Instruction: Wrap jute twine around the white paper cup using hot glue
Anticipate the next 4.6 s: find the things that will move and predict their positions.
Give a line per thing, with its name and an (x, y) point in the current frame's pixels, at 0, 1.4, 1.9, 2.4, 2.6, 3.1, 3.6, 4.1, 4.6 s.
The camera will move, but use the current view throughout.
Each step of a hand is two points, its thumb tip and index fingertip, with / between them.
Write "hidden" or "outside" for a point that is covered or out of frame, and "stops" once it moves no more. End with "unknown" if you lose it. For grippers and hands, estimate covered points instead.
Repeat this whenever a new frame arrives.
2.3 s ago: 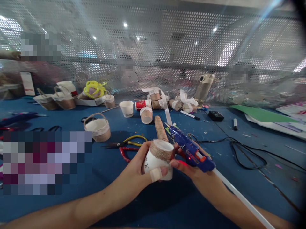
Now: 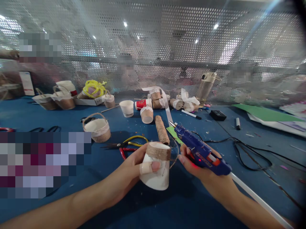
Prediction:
white paper cup with twine band: (156, 166) (150, 162) (150, 164) (148, 164) (147, 163) stops
blue hot glue gun: (202, 151) (197, 151) (195, 149) (194, 148) (194, 148) (196, 150) (195, 152) (201, 155) (202, 151)
left hand: (163, 161)/(165, 148) (153, 155)/(160, 145) (152, 158)/(159, 148) (151, 157)/(158, 148) (149, 156)/(157, 147) (150, 155)/(157, 146) (145, 155)/(154, 145) (148, 157)/(156, 147) (148, 155)/(155, 145)
right hand: (178, 155)/(186, 153) (175, 158)/(183, 155) (174, 158)/(182, 153) (174, 158)/(181, 153) (175, 155)/(180, 152) (174, 157)/(179, 156) (174, 162)/(181, 162) (179, 163)/(185, 163) (184, 154)/(188, 159)

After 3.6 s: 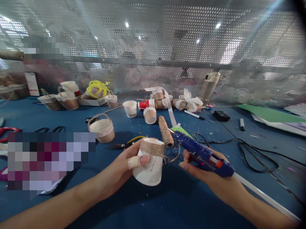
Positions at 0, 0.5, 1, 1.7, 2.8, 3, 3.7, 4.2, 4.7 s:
blue hot glue gun: (201, 154) (207, 157) (208, 153) (212, 163) (211, 183) (212, 185) (212, 186) (210, 180) (210, 180)
jute twine strand: (177, 156) (178, 155) (179, 156) (176, 157) (179, 151) stops
left hand: (152, 156)/(159, 146) (154, 159)/(161, 148) (154, 156)/(160, 146) (152, 153)/(161, 147) (158, 159)/(158, 145) (161, 164)/(157, 145) (158, 162)/(161, 146) (153, 159)/(156, 144) (156, 161)/(159, 148)
right hand: (179, 164)/(186, 163) (185, 165)/(190, 164) (189, 156)/(193, 161) (190, 164)/(200, 167) (200, 182)/(211, 180) (198, 179)/(212, 181) (199, 177)/(213, 180) (201, 176)/(212, 177) (200, 177)/(212, 178)

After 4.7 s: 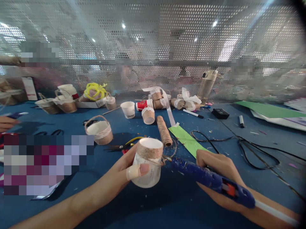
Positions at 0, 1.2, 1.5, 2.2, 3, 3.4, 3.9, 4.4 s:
blue hot glue gun: (209, 179) (211, 183) (212, 183) (213, 184) (208, 169) (193, 152) (196, 153) (204, 158)
jute twine strand: (175, 149) (176, 149) (176, 150) (176, 150) (170, 157) (169, 159) (168, 159) (168, 162)
left hand: (152, 161)/(157, 148) (146, 157)/(157, 145) (145, 159)/(159, 149) (147, 158)/(158, 148) (149, 151)/(158, 145) (153, 154)/(154, 141) (156, 155)/(153, 139) (159, 159)/(151, 142)
right hand: (199, 175)/(211, 176) (201, 179)/(211, 179) (203, 181)/(212, 179) (199, 178)/(212, 180) (195, 168)/(209, 173) (170, 166)/(174, 149) (170, 161)/(174, 161) (173, 163)/(178, 164)

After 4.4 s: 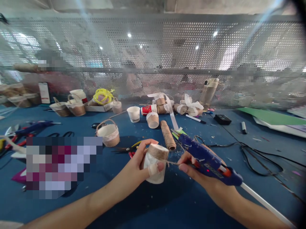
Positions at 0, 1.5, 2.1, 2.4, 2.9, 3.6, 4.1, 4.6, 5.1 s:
white paper cup with twine band: (156, 163) (160, 170) (161, 173) (162, 175) (161, 171) (162, 170) (161, 168) (162, 169) (160, 167)
blue hot glue gun: (207, 160) (203, 156) (201, 156) (201, 157) (199, 156) (198, 157) (198, 156) (203, 155) (203, 155)
left hand: (165, 160)/(157, 145) (165, 169)/(161, 149) (165, 174)/(164, 150) (167, 179)/(166, 147) (170, 175)/(165, 150) (173, 177)/(167, 149) (171, 174)/(166, 151) (174, 180)/(166, 152) (170, 179)/(166, 154)
right hand: (178, 165)/(183, 166) (178, 162)/(183, 168) (176, 165)/(181, 171) (176, 166)/(183, 169) (176, 163)/(182, 165) (175, 165)/(182, 167) (176, 165)/(183, 167) (179, 159)/(186, 163) (181, 160)/(190, 162)

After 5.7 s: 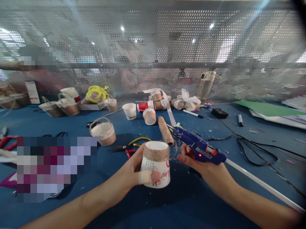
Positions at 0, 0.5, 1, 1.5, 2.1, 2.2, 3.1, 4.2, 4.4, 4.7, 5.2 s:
white paper cup with twine band: (156, 164) (155, 162) (153, 166) (157, 177) (157, 168) (157, 168) (152, 160) stops
blue hot glue gun: (198, 147) (199, 149) (202, 146) (204, 148) (204, 150) (204, 150) (209, 164) (211, 165) (209, 166) stops
jute twine strand: (175, 157) (174, 157) (170, 152) (170, 147) (178, 154) (178, 154) (171, 155) (172, 144) stops
left hand: (165, 173)/(162, 150) (162, 169)/(162, 149) (153, 175)/(163, 153) (153, 194)/(166, 165) (163, 175)/(166, 153) (163, 174)/(166, 153) (159, 164)/(161, 149) (158, 163)/(161, 148) stops
right hand: (177, 154)/(186, 158) (176, 156)/(182, 158) (183, 151)/(187, 157) (185, 156)/(191, 161) (182, 153)/(188, 161) (181, 154)/(187, 161) (187, 174)/(194, 174) (190, 173)/(197, 173) (189, 173)/(196, 174) (191, 170)/(194, 173) (191, 173)/(197, 175)

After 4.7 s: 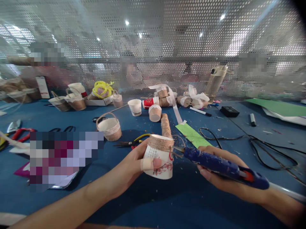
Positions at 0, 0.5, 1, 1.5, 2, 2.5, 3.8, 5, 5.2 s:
blue hot glue gun: (222, 167) (221, 169) (221, 165) (219, 166) (219, 167) (220, 169) (220, 169) (221, 170) (221, 174)
right hand: (200, 170)/(204, 173) (200, 173)/(206, 176) (202, 171)/(207, 171) (199, 170)/(205, 172) (199, 170)/(205, 173) (199, 171)/(205, 173) (198, 173)/(204, 174) (206, 171)/(218, 172) (205, 175)/(217, 175)

